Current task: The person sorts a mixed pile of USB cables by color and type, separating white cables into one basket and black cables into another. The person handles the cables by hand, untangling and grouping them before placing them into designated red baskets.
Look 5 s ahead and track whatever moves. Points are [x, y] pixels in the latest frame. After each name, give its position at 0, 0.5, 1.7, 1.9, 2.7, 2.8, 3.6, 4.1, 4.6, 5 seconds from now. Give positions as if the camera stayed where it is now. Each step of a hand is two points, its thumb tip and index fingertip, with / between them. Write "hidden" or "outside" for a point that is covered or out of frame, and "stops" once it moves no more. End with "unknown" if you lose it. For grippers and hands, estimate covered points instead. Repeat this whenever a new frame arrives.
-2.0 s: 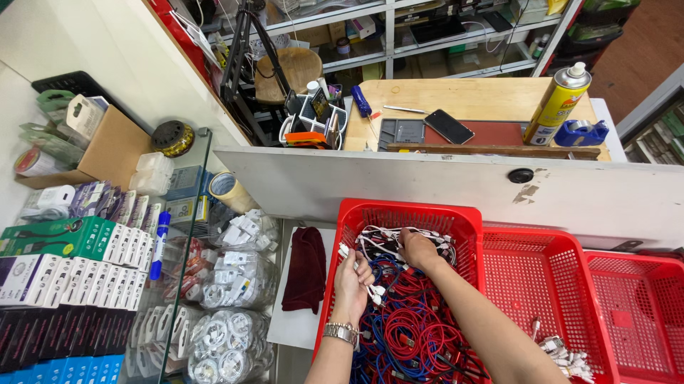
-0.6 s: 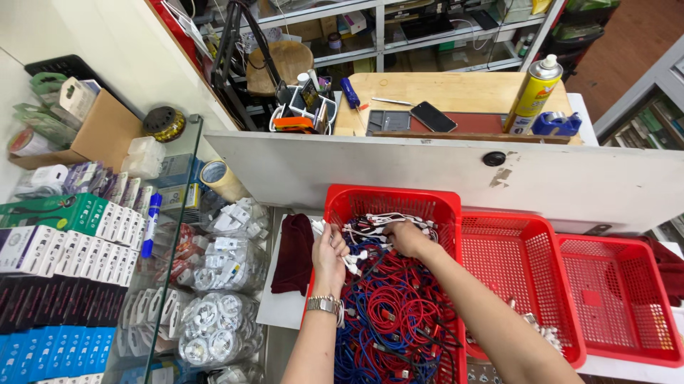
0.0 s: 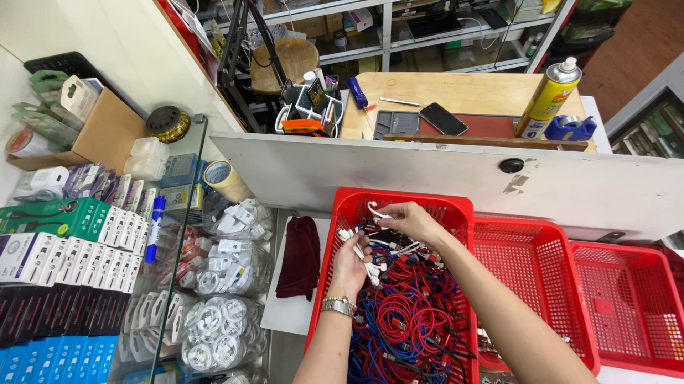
bundle of short white USB cables: [359, 254] [388, 241] [367, 248] [367, 251] [388, 239] [389, 242] [393, 256] [360, 257] [361, 258] [389, 254]
short white USB cable: [377, 212] [403, 253] hidden hidden hidden hidden hidden hidden hidden hidden
short white USB cable: hidden hidden hidden hidden hidden hidden hidden hidden [413, 234] [417, 220]
left hand: [355, 234]/[363, 234] [380, 224]/[390, 223] [361, 231]/[370, 232] [360, 235]/[368, 236] [377, 219]/[389, 218] [374, 221]/[386, 221] [385, 234]/[395, 240] [343, 234]/[352, 239] [348, 235]/[357, 242] [382, 225]/[391, 231]
right hand: [383, 225]/[379, 217] [414, 274]/[406, 265] [411, 239]/[416, 228] [414, 233]/[415, 226] [424, 266]/[414, 274] [432, 278]/[424, 282] [415, 270]/[412, 282] [425, 240]/[423, 234] [421, 241]/[421, 234] [420, 230]/[419, 235]

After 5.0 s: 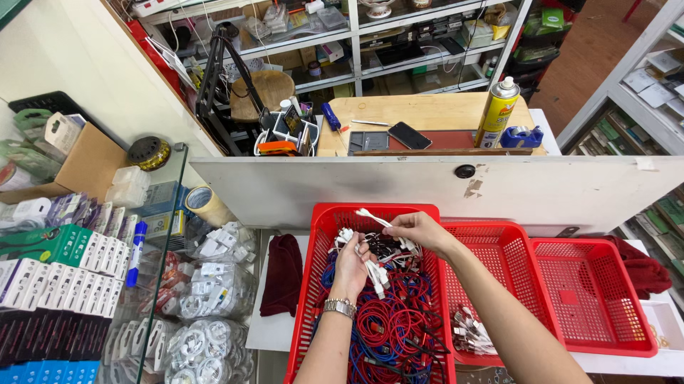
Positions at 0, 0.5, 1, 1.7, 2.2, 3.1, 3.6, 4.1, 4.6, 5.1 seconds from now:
bundle of short white USB cables: [362, 258] [376, 252] [342, 266] [354, 258] [354, 258] [354, 262] [338, 260] [321, 272] [347, 256] [325, 267]
short white USB cable: [385, 224] [382, 254] hidden hidden hidden hidden hidden hidden hidden hidden
left hand: [355, 232]/[364, 237] [365, 228]/[375, 234] [327, 241]/[337, 250] [343, 230]/[354, 240] [339, 235]/[349, 242] [334, 230]/[351, 239] [328, 240]/[338, 241] [315, 247]/[324, 251] [319, 230]/[345, 238] [313, 243]/[320, 247]
right hand: [388, 233]/[388, 238] [383, 263]/[391, 268] [401, 250]/[399, 251] [371, 237]/[376, 238] [392, 240]/[390, 241] [362, 251]/[364, 251] [367, 248]/[370, 249] [362, 246]/[363, 244] [353, 257]/[352, 254] [360, 244]/[363, 245]

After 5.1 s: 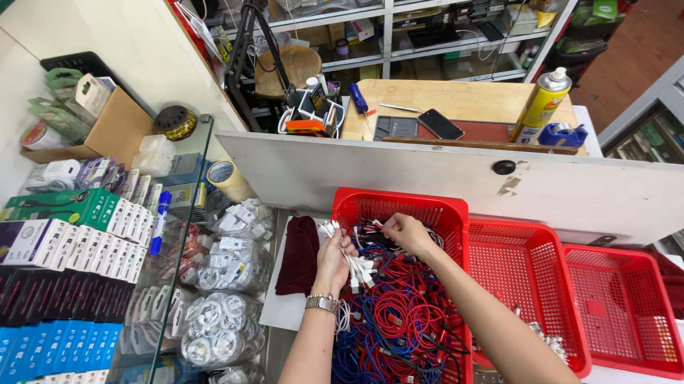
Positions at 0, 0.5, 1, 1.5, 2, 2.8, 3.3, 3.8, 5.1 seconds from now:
bundle of short white USB cables: [347, 254] [331, 255] [375, 237] [373, 241] [352, 249] [357, 251] [362, 254] [353, 248] [369, 259]
left hand: [337, 228]/[344, 233] [321, 231]/[328, 235] [368, 209]/[377, 221] [360, 218]/[369, 223] [342, 225]/[349, 230] [348, 228]/[354, 233] [353, 229]/[361, 235] [343, 225]/[349, 230] [359, 232]/[367, 240]
right hand: [385, 233]/[388, 234] [366, 232]/[362, 227] [384, 229]/[380, 229] [433, 230]/[431, 229] [422, 245]/[425, 243] [403, 237]/[409, 222] [400, 237]/[395, 227] [407, 209]/[409, 207] [425, 254]/[427, 257]

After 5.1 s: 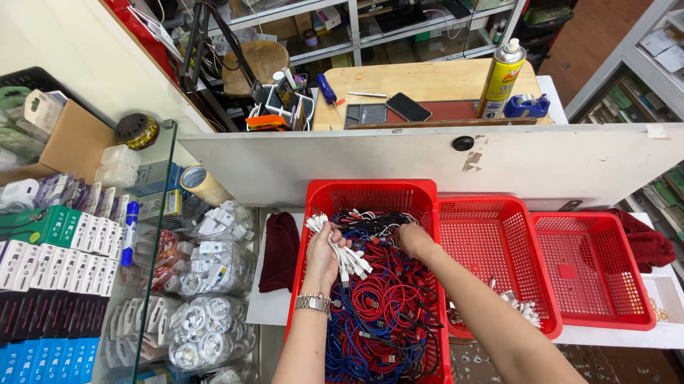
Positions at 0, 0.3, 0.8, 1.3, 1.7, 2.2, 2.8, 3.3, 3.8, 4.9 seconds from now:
bundle of short white USB cables: [338, 247] [334, 247] [332, 246] [373, 251] [353, 263] [349, 266] [343, 231] [343, 230] [308, 236] [357, 240]
left hand: [325, 222]/[334, 228] [322, 222]/[331, 227] [320, 222]/[327, 227] [384, 249]/[375, 251] [362, 252]/[362, 256] [360, 249]/[363, 254] [331, 212]/[341, 217] [334, 208]/[342, 210] [298, 213]/[307, 218] [356, 212]/[359, 218]
right hand: [400, 237]/[402, 239] [401, 238]/[402, 236] [403, 241]/[405, 239] [398, 241]/[391, 245] [398, 241]/[397, 240] [390, 233]/[396, 236] [349, 222]/[349, 224] [351, 233]/[352, 238] [388, 233]/[388, 229] [375, 256]/[371, 248]

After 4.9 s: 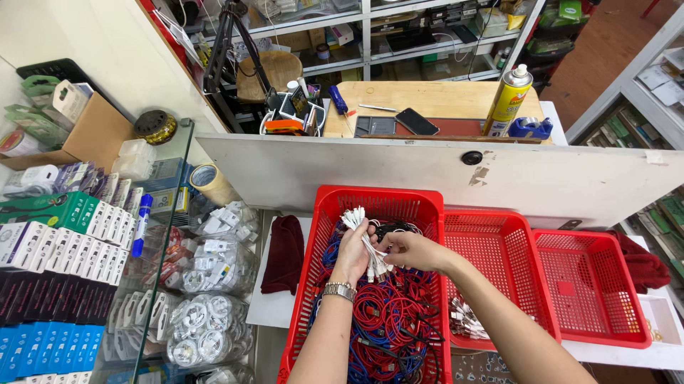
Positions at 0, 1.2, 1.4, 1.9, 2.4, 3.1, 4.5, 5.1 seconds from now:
bundle of short white USB cables: [366, 243] [337, 238] [335, 238] [419, 253] [469, 271] [568, 295] [592, 284] [473, 255]
rubber band: hidden hidden hidden hidden hidden hidden [635, 279] [514, 245]
left hand: [366, 216]/[368, 222] [331, 215]/[337, 218] [329, 216]/[334, 220] [433, 236]/[432, 246] [480, 255]/[485, 261] [589, 283]/[585, 294] [609, 260]/[602, 270] [482, 237]/[482, 244]
right hand: [383, 259]/[380, 251] [375, 273]/[380, 272] [375, 268]/[377, 262] [407, 236]/[412, 211] [467, 233]/[473, 242] [605, 246]/[587, 254] [650, 276]/[642, 278] [543, 225]/[536, 245]

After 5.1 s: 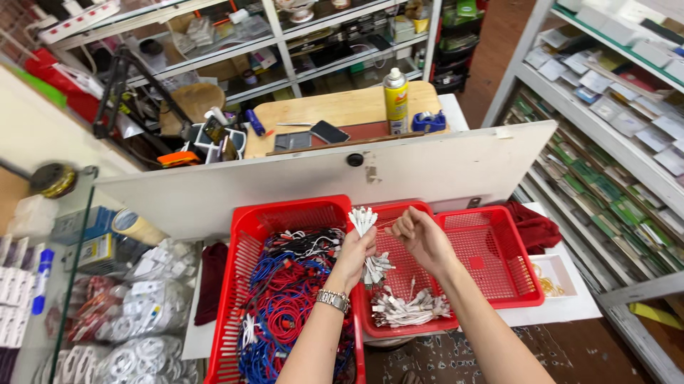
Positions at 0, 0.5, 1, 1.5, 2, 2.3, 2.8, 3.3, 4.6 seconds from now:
bundle of short white USB cables: [370, 245] [334, 251] [315, 253] [334, 261] [349, 252] [374, 236] [393, 254] [394, 249] [411, 298]
rubber band: [393, 228] [331, 243] [334, 237] [339, 237] hidden hidden hidden hidden hidden
left hand: [375, 227]/[376, 233] [342, 258]/[341, 262] [311, 236]/[318, 243] [338, 250]/[348, 254] [365, 247]/[366, 253] [369, 221]/[376, 218] [375, 237]/[375, 222] [395, 254]/[397, 246] [391, 306]/[398, 297]
right hand: [413, 206]/[410, 225] [326, 258]/[325, 238] [361, 224]/[370, 247] [351, 234]/[342, 217] [358, 231]/[363, 199] [374, 258]/[378, 226] [399, 276]/[390, 262] [395, 267]/[401, 265] [440, 310]/[424, 280]

